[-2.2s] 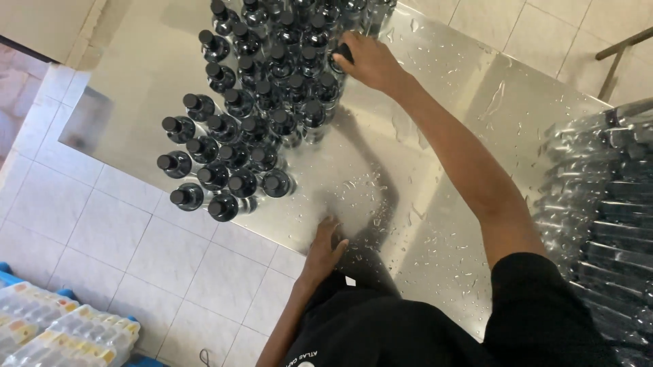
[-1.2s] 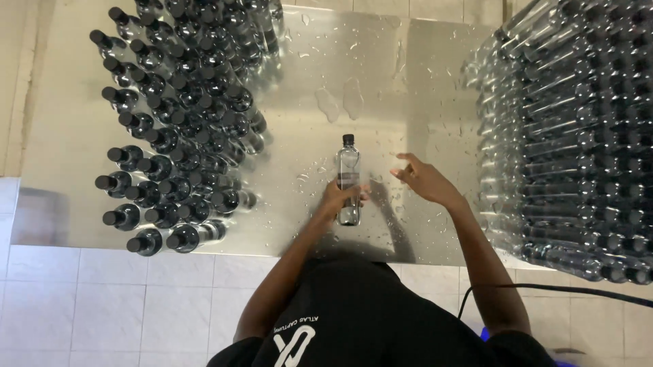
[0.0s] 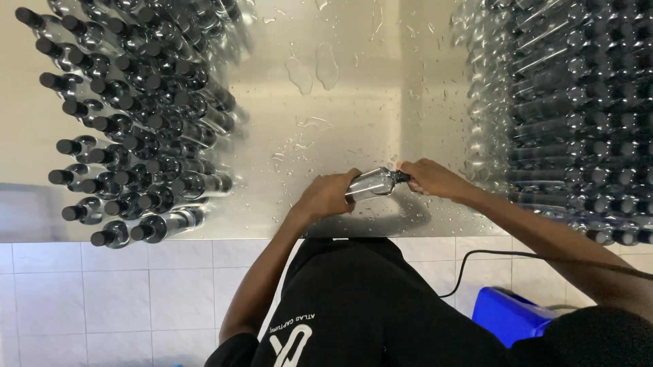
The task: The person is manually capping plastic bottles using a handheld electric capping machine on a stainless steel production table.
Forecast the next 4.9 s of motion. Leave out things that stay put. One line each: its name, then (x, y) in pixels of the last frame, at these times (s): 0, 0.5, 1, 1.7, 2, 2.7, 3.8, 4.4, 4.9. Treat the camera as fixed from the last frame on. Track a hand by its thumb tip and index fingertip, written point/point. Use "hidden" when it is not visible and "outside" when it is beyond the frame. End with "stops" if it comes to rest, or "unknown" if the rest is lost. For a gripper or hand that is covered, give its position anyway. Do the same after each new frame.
clear plastic bottle with black cap: (367, 186) (380, 191) (405, 207) (408, 198) (432, 165) (427, 172) (526, 29) outside hidden
left hand: (351, 204)/(358, 181) (382, 224)/(378, 209) (401, 219)/(411, 207) (416, 194)/(422, 191) (402, 183)/(415, 156) (389, 189)/(388, 158) (346, 167)/(335, 149) (350, 166)/(344, 154) (312, 188)/(312, 176)
right hand: (399, 165)/(418, 188) (424, 163)/(423, 170) (459, 204)/(466, 185) (428, 223)/(446, 226) (463, 162)/(458, 156) (501, 153)/(487, 160) (535, 6)/(551, 11) outside outside

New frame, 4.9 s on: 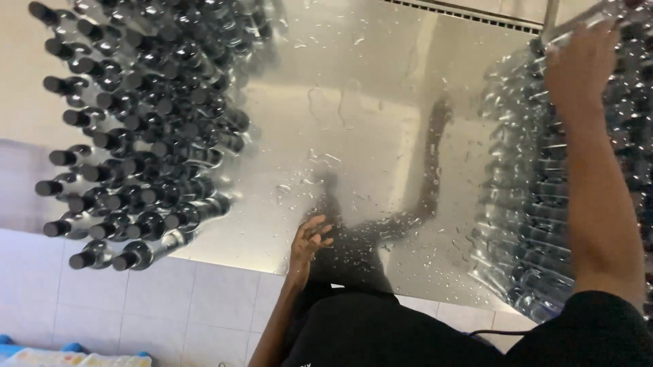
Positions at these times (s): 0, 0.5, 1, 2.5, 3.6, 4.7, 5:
clear plastic bottle with black cap: hidden hidden hidden (323, 220) (365, 252) (344, 213) (348, 221)
left hand: (318, 236)/(320, 218) (271, 263)/(277, 245) (271, 251)/(278, 231) (337, 229)/(340, 220) (368, 283)/(384, 253) (354, 228)/(345, 206) (360, 239)/(356, 223)

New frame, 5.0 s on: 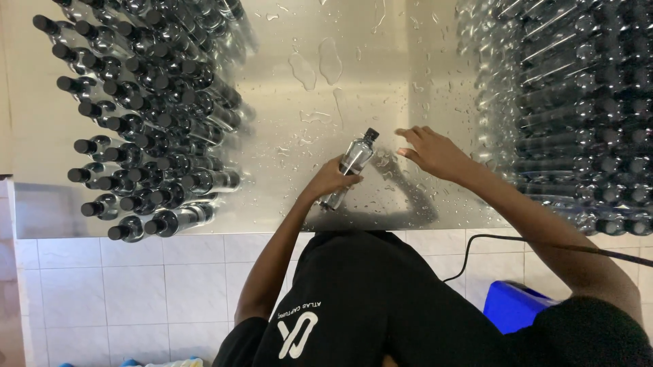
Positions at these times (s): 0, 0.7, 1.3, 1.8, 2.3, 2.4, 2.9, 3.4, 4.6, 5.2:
clear plastic bottle with black cap: (349, 168) (375, 192) (418, 160) (495, 64) (531, 12) (536, 3) hidden hidden hidden hidden
clear plastic bottle with black cap: hidden hidden hidden hidden hidden hidden hidden (202, 110) (333, 166) (345, 182)
left hand: (363, 181)/(357, 170) (390, 215)/(387, 199) (426, 153)/(432, 150) (463, 107)/(447, 58) (362, 189)/(343, 168) (364, 191)/(346, 170) (350, 191)/(330, 171) (274, 195)/(261, 184) (343, 171)/(344, 164) (350, 203)/(351, 177)
right hand: (400, 150)/(399, 137) (416, 173)/(418, 160) (446, 168)/(459, 183) (513, 47)/(519, 52) outside outside (507, 1)/outside (194, 107)/(188, 85) (391, 142)/(394, 144) (375, 155)/(383, 145)

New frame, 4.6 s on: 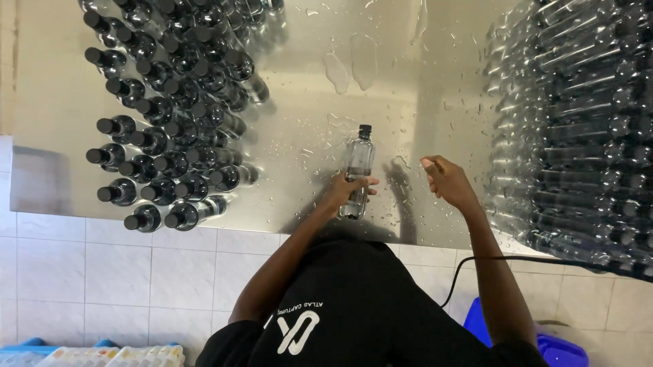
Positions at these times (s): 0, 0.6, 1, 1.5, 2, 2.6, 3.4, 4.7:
clear plastic bottle with black cap: (357, 173) (375, 194) (385, 198) (407, 220) (423, 195) (492, 136) (571, 69) hidden
clear plastic bottle with black cap: (232, 177) (232, 177) (232, 177) hidden hidden hidden hidden (277, 184)
left hand: (370, 180)/(370, 173) (381, 217)/(380, 189) (389, 221)/(388, 189) (407, 243)/(409, 223) (429, 218)/(427, 201) (463, 164)/(474, 122) (385, 210)/(379, 183) (301, 198)/(258, 170)
right hand: (425, 159)/(424, 160) (413, 172)/(419, 161) (424, 189)/(426, 168) (456, 206)/(458, 196) (475, 176)/(480, 197) (526, 125)/(522, 127) (597, 58)/(607, 47) (266, 182)/(269, 168)

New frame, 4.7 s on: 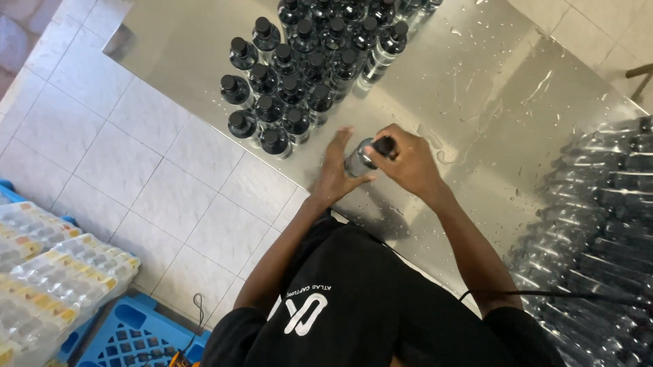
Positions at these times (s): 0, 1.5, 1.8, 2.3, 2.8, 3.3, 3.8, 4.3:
clear plastic bottle with black cap: (367, 157) (461, 213) (450, 224) (465, 248) (500, 228) (593, 228) (639, 215) hidden
left hand: (376, 181)/(354, 137) (443, 230)/(449, 207) (446, 245)/(445, 225) (460, 263)/(456, 261) (495, 224)/(511, 224) (542, 235)/(579, 202) (434, 225)/(441, 197) (404, 221)/(403, 195)
right hand: (369, 150)/(378, 139) (504, 212)/(505, 239) (492, 238)/(492, 226) (496, 267)/(504, 250) (524, 249)/(528, 267) (618, 234)/(616, 232) outside (636, 215)/outside

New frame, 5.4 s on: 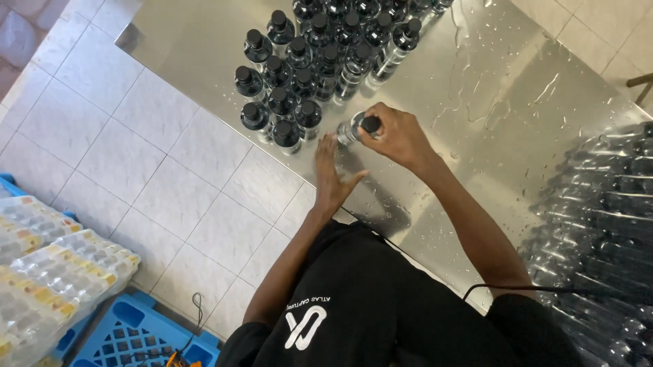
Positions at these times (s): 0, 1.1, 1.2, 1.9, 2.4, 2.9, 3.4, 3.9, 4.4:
clear plastic bottle with black cap: (357, 127) (448, 196) (453, 197) (449, 207) (454, 216) (470, 250) (482, 243) (521, 245) (616, 245)
left hand: (368, 173)/(338, 136) (459, 211)/(450, 203) (459, 218)/(454, 205) (448, 227)/(448, 202) (440, 231)/(449, 210) (460, 262)/(465, 266) (492, 264)/(486, 258) (504, 239)/(536, 240) (518, 228)/(538, 197)
right hand: (362, 130)/(370, 116) (517, 202)/(509, 195) (519, 196)/(516, 181) (513, 202)/(509, 200) (501, 218)/(500, 246) (503, 291)/(525, 270) (534, 260)/(527, 282) (574, 267)/(553, 268) (637, 250)/(646, 254)

